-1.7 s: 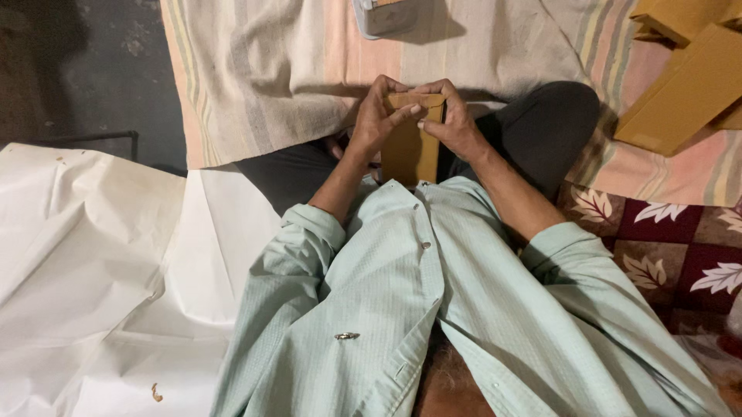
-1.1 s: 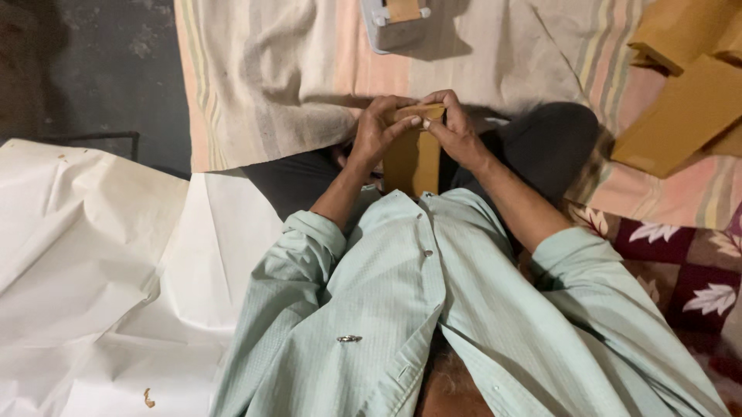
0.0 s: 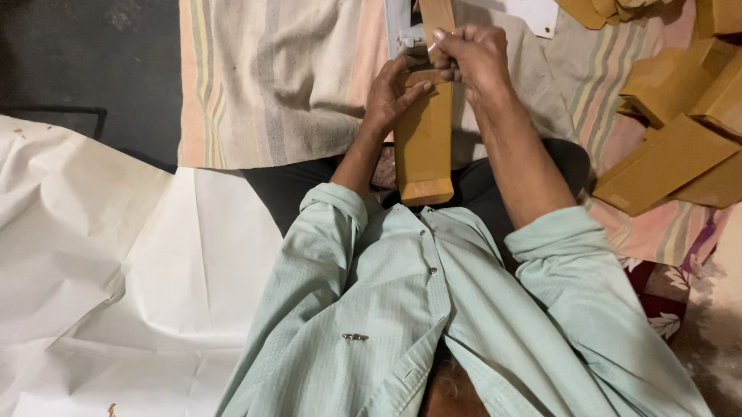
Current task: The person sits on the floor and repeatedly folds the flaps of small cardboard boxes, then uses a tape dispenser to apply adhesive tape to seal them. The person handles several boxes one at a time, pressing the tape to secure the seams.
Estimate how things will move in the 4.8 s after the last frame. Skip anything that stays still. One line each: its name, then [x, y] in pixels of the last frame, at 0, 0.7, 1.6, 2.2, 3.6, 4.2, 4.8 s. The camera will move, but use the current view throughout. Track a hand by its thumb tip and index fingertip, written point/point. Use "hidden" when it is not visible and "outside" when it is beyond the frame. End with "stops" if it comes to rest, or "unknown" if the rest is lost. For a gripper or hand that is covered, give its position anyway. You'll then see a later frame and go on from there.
small brown cardboard box: [424, 137] [428, 143] [444, 162] [452, 155] [440, 156] [446, 160] [448, 164]
strip of brown tape: [438, 29] [439, 60] [441, 127] [454, 141] [448, 110] [453, 118] [457, 123]
left hand: [428, 85]/[422, 60] [427, 92]/[425, 63] [446, 144]/[413, 102] [455, 158]/[437, 119] [430, 121]/[437, 89] [427, 139]/[448, 104] [458, 120]/[446, 116]
right hand: [441, 37]/[443, 46] [434, 75]/[436, 85] [463, 126]/[464, 147] [458, 143]/[467, 160] [438, 118]/[445, 125] [444, 127]/[448, 129] [441, 136]/[449, 138]

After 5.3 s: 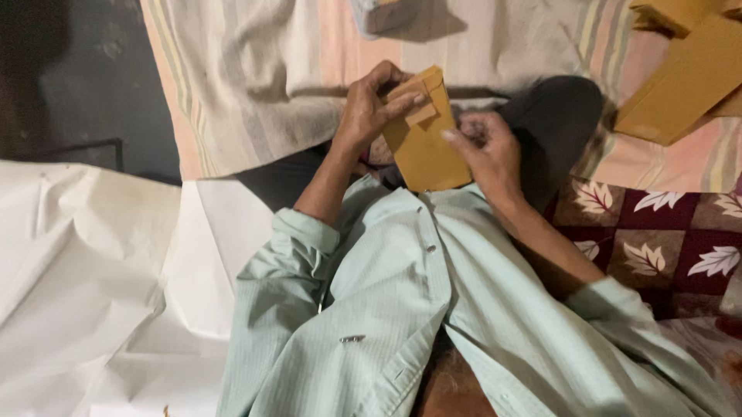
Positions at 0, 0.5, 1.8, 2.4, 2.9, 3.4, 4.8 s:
small brown cardboard box: [425, 133] [418, 139] [420, 97] [435, 96] [449, 93] [448, 96] [422, 83]
strip of brown tape: [417, 104] [403, 113] hidden hidden hidden hidden hidden
left hand: [419, 99]/[408, 85] [414, 106]/[388, 87] [408, 100]/[350, 50] [396, 140]/[399, 93] [427, 164]/[402, 65] [413, 154]/[407, 63] [366, 65]/[357, 71]
right hand: [449, 134]/[461, 124] [408, 150]/[421, 125] [461, 85]/[472, 68] [496, 69]/[483, 91] [485, 67]/[482, 81] [490, 70]/[476, 43] [480, 66]/[482, 40]

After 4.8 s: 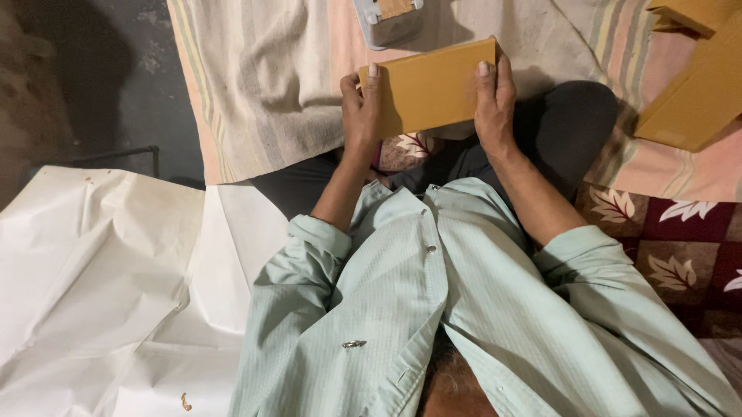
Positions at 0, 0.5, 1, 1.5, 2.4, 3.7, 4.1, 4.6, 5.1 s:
small brown cardboard box: [428, 88] [422, 92] [424, 91] [407, 94] [405, 87] [405, 75] [402, 81] [419, 109] [408, 122]
left hand: [371, 74]/[365, 79] [371, 69]/[369, 91] [360, 75]/[364, 94] [348, 83]/[361, 101] [353, 65]/[352, 85] [343, 82]/[368, 75] [364, 86]/[373, 87] [370, 100]/[353, 72] [315, 87]/[354, 51]
right hand: [484, 68]/[487, 40] [471, 54]/[471, 69] [491, 51]/[463, 51] [458, 74]/[460, 53] [409, 128]/[435, 66] [404, 129]/[432, 61] [417, 107]/[443, 42] [448, 126]/[458, 81] [445, 155]/[441, 134]

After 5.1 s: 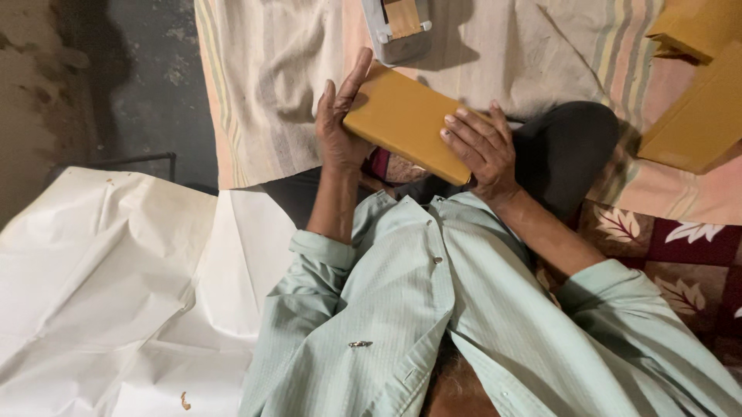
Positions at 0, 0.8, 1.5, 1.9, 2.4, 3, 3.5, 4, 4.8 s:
small brown cardboard box: [412, 122] [431, 90] [429, 95] [421, 95] [424, 95] [424, 94] [422, 93] [425, 94] [424, 83]
left hand: [326, 86]/[364, 56] [433, 139]/[388, 72] [389, 109]/[404, 71] [396, 95]/[390, 67] [401, 98]/[400, 64] [401, 100]/[395, 65] [397, 100]/[400, 65] [397, 100]/[399, 63] [402, 111]/[393, 86]
right hand: [445, 154]/[442, 134] [465, 61]/[466, 57] [431, 127]/[465, 48] [430, 124]/[426, 59] [420, 103]/[414, 66] [430, 132]/[444, 52] [431, 100]/[420, 61] [461, 99]/[446, 69] [453, 49]/[461, 40]

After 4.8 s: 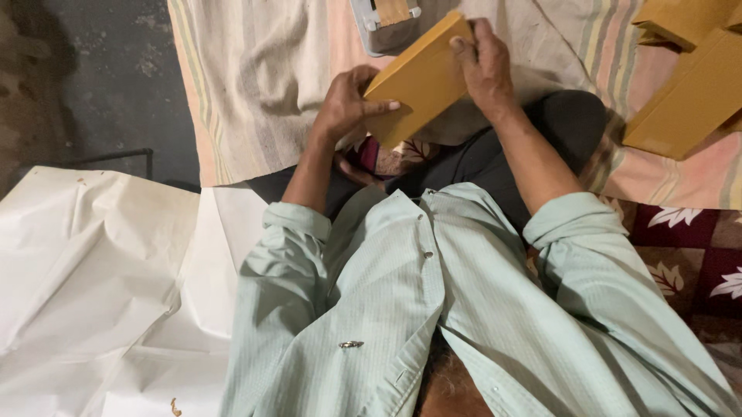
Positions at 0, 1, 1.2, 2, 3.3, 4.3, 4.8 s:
small brown cardboard box: [420, 79] [407, 81] [406, 85] [409, 97] [424, 110] [421, 114] [418, 115]
left hand: [397, 108]/[387, 81] [366, 67]/[361, 91] [367, 66]/[362, 91] [364, 83]/[364, 99] [347, 82]/[372, 76] [345, 84]/[367, 89] [345, 89]/[364, 95]
right hand: [451, 43]/[458, 33] [393, 110]/[419, 58] [411, 82]/[442, 34] [459, 79]/[466, 46] [489, 69]/[469, 89] [507, 60]/[474, 107] [495, 64]/[468, 91]

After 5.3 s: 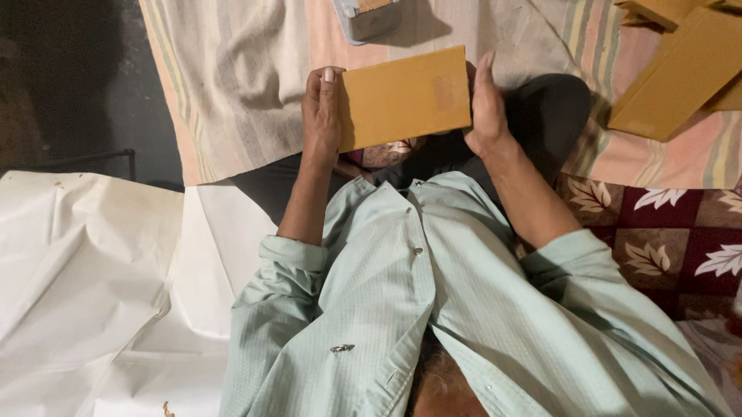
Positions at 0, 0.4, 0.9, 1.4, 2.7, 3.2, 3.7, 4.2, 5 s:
small brown cardboard box: [403, 98] [397, 105] [528, 10] hidden hidden hidden hidden hidden hidden
flat unfolded cardboard box: hidden hidden hidden hidden hidden hidden hidden [519, 21] [385, 84]
left hand: [328, 72]/[344, 76] [330, 76]/[340, 77] [355, 101]/[356, 94] [355, 115]/[357, 113] [377, 121]/[381, 147] [378, 121]/[381, 152] [381, 122]/[382, 149] [375, 107]/[394, 120] [336, 50]/[345, 52]
right hand: [484, 59]/[454, 65] [449, 92]/[437, 91] [569, 57]/[545, 61] outside outside unknown

